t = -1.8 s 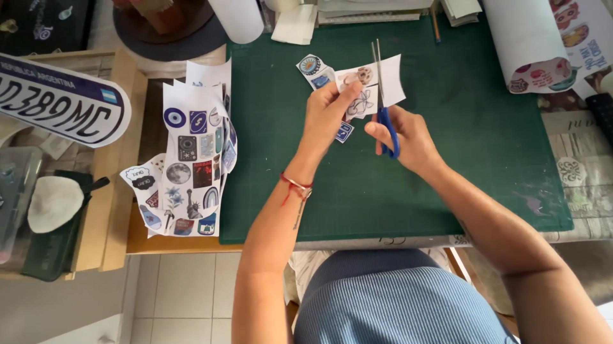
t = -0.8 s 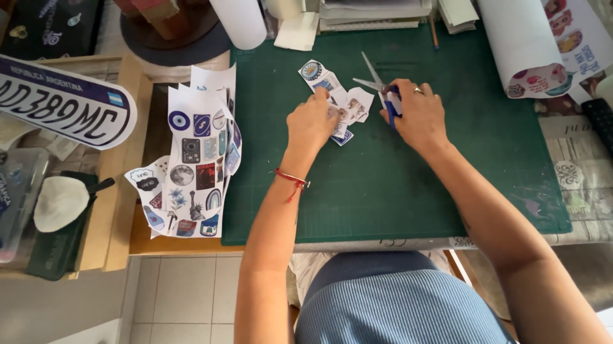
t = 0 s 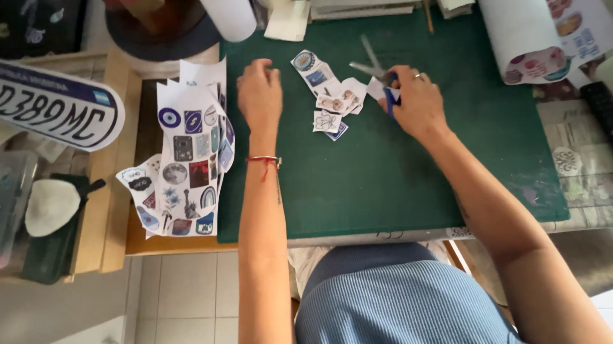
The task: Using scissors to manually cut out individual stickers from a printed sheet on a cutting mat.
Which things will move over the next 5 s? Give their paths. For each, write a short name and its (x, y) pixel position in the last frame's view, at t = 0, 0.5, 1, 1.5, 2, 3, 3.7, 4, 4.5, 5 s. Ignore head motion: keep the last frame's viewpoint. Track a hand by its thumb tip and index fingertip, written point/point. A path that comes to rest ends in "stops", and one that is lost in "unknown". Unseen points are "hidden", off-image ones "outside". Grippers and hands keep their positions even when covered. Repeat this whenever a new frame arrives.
blue-handled scissors: (383, 78) (383, 82) (383, 80) (451, 57) (438, 56) (410, 84) (432, 76) (423, 85) (415, 84) (401, 91)
sticker strip with rock-hand print: (318, 79) (322, 76) (314, 69) (292, 27) (330, 53) (346, 118) (353, 106) (351, 114) (346, 127) (330, 138)
white rectangular paper scrap: (375, 89) (375, 89) (389, 103) (443, 101) (445, 99) (450, 96) stops
round blue badge sticker: (305, 61) (308, 60) (300, 43) outside (297, 10) (323, 60) (334, 73) stops
blue polaroid sticker: (317, 78) (321, 78) (312, 68) (292, 26) (327, 51) (371, 101) (390, 84) (383, 89) (384, 112) (385, 109)
round moon sticker: hidden hidden hidden (308, 60) (331, 89) (339, 140) (337, 123) (341, 133) (328, 141) (307, 142)
left hand: (275, 70)/(271, 60) (320, 71)/(291, 52) (296, 42)/(291, 45) (258, 5)/(257, 9) (290, 20)/(287, 18) (322, 75)/(315, 71) (368, 99)/(371, 90) (363, 98)/(365, 99) (364, 112)/(366, 114) (351, 123)/(352, 125)
right hand: (385, 99)/(392, 74) (390, 106)/(388, 78) (398, 103)/(390, 81) (448, 81)/(460, 59) (408, 79)/(427, 56) (380, 104)/(393, 89) (395, 90)/(414, 74) (392, 96)/(411, 80) (385, 104)/(401, 86) (386, 103)/(398, 86)

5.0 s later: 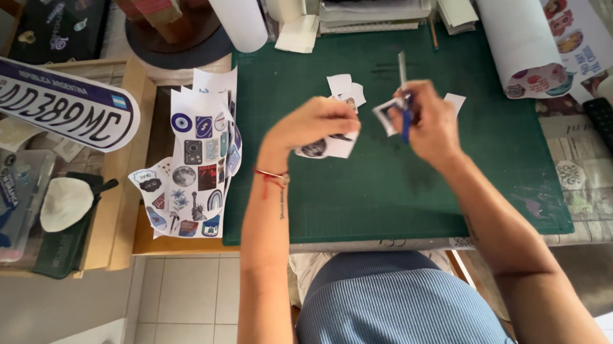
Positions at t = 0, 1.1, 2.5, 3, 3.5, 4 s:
blue-handled scissors: (405, 100) (403, 76) (363, 108) stops
sticker strip with rock-hand print: (335, 141) (344, 96) (328, 74) (329, 76) (327, 74) (333, 79)
blue polaroid sticker: (389, 117) hidden (345, 109) stops
round moon sticker: (313, 147) (330, 122) (361, 63) (363, 65) (361, 62) (367, 68)
left hand: (356, 130)/(357, 132) (344, 73)/(350, 76) (318, 71)/(310, 92) (320, 73)/(311, 94) (318, 72)/(308, 95) (324, 76)/(318, 94)
right hand: (390, 111)/(402, 95) (370, 93)/(385, 78) (355, 139)/(363, 125) (357, 137)/(362, 127) (358, 136)/(370, 129) (358, 135)/(368, 128)

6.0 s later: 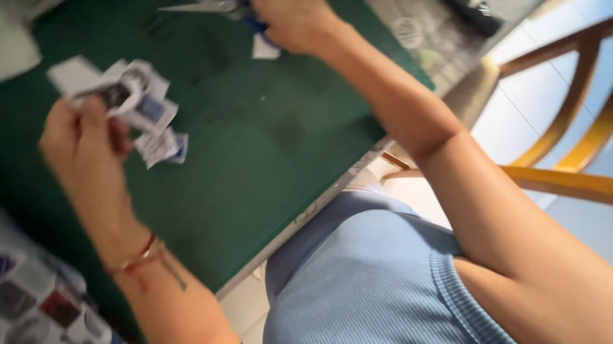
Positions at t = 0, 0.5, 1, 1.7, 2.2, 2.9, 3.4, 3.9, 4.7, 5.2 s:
blue-handled scissors: (239, 10) hidden hidden (202, 49) (158, 118) (159, 160) (160, 147) (160, 159) stops
sticker strip with rock-hand print: (107, 94) (83, 105) (87, 134) (152, 113) (11, 130) (65, 139) (75, 141) (69, 141) stops
left hand: (95, 98)/(108, 112) (74, 109)/(87, 127) (76, 136)/(77, 124) (165, 127)/(188, 136) (35, 136)/(63, 116) (68, 148)/(100, 163) (84, 160)/(117, 172) (77, 163)/(115, 176) (74, 164)/(115, 183) (78, 166)/(127, 181)

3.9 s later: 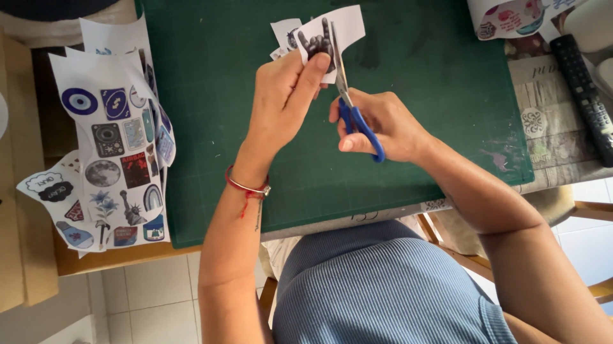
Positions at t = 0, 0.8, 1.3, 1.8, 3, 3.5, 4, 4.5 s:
sticker strip with rock-hand print: (322, 46) (322, 44) (326, 46) (329, 47) (323, 53) (326, 58) (324, 57) (327, 64)
left hand: (321, 62)/(315, 89) (322, 61)/(317, 93) (328, 63)/(324, 97) (333, 65)/(327, 99) (312, 56)/(302, 89) (316, 58)/(291, 92) (312, 56)/(298, 89) (319, 60)/(303, 93)

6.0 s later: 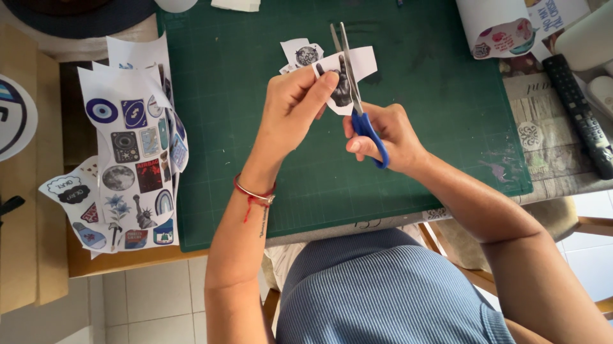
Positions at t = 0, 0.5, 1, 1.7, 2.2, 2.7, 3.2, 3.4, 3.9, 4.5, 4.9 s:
sticker strip with rock-hand print: (338, 81) (335, 81) (323, 73) (327, 78) (320, 67) (317, 52) (315, 53) (320, 54) (327, 57) stops
white tapered paper offcut: hidden (359, 61) (339, 81) stops
left hand: (333, 78)/(318, 109) (330, 75)/(313, 107) (318, 65)/(311, 92) (323, 71)/(317, 90) (312, 63)/(313, 75) (315, 67)/(325, 77) (309, 63)/(321, 73) (315, 65)/(322, 78) (322, 69)/(331, 78) (320, 67)/(326, 84) (316, 65)/(318, 78)
right hand: (347, 144)/(351, 139) (347, 142)/(356, 139) (345, 143)/(352, 137) (347, 140)/(351, 136) (353, 145)/(357, 139) (352, 137)/(357, 133) (347, 143)/(352, 136) (348, 143)/(348, 135) (354, 140)/(343, 129) (353, 143)/(350, 135) (350, 152)/(348, 142)

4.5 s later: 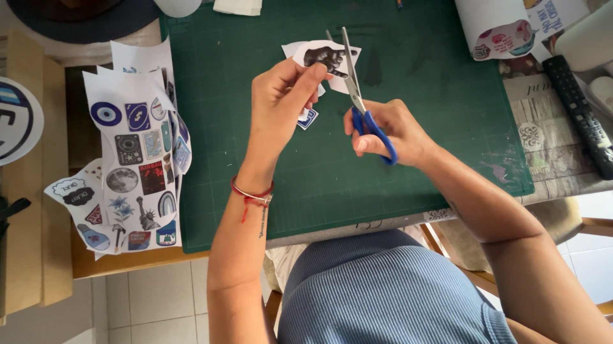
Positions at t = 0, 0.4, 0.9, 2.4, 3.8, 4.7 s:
sticker strip with rock-hand print: (326, 58) (325, 57) (327, 56) (333, 71) (349, 72) (334, 72)
left hand: (321, 68)/(327, 85) (317, 67)/(319, 80) (316, 67)/(318, 79) (335, 86)/(337, 93) (341, 86)/(342, 116) (323, 77)/(326, 100)

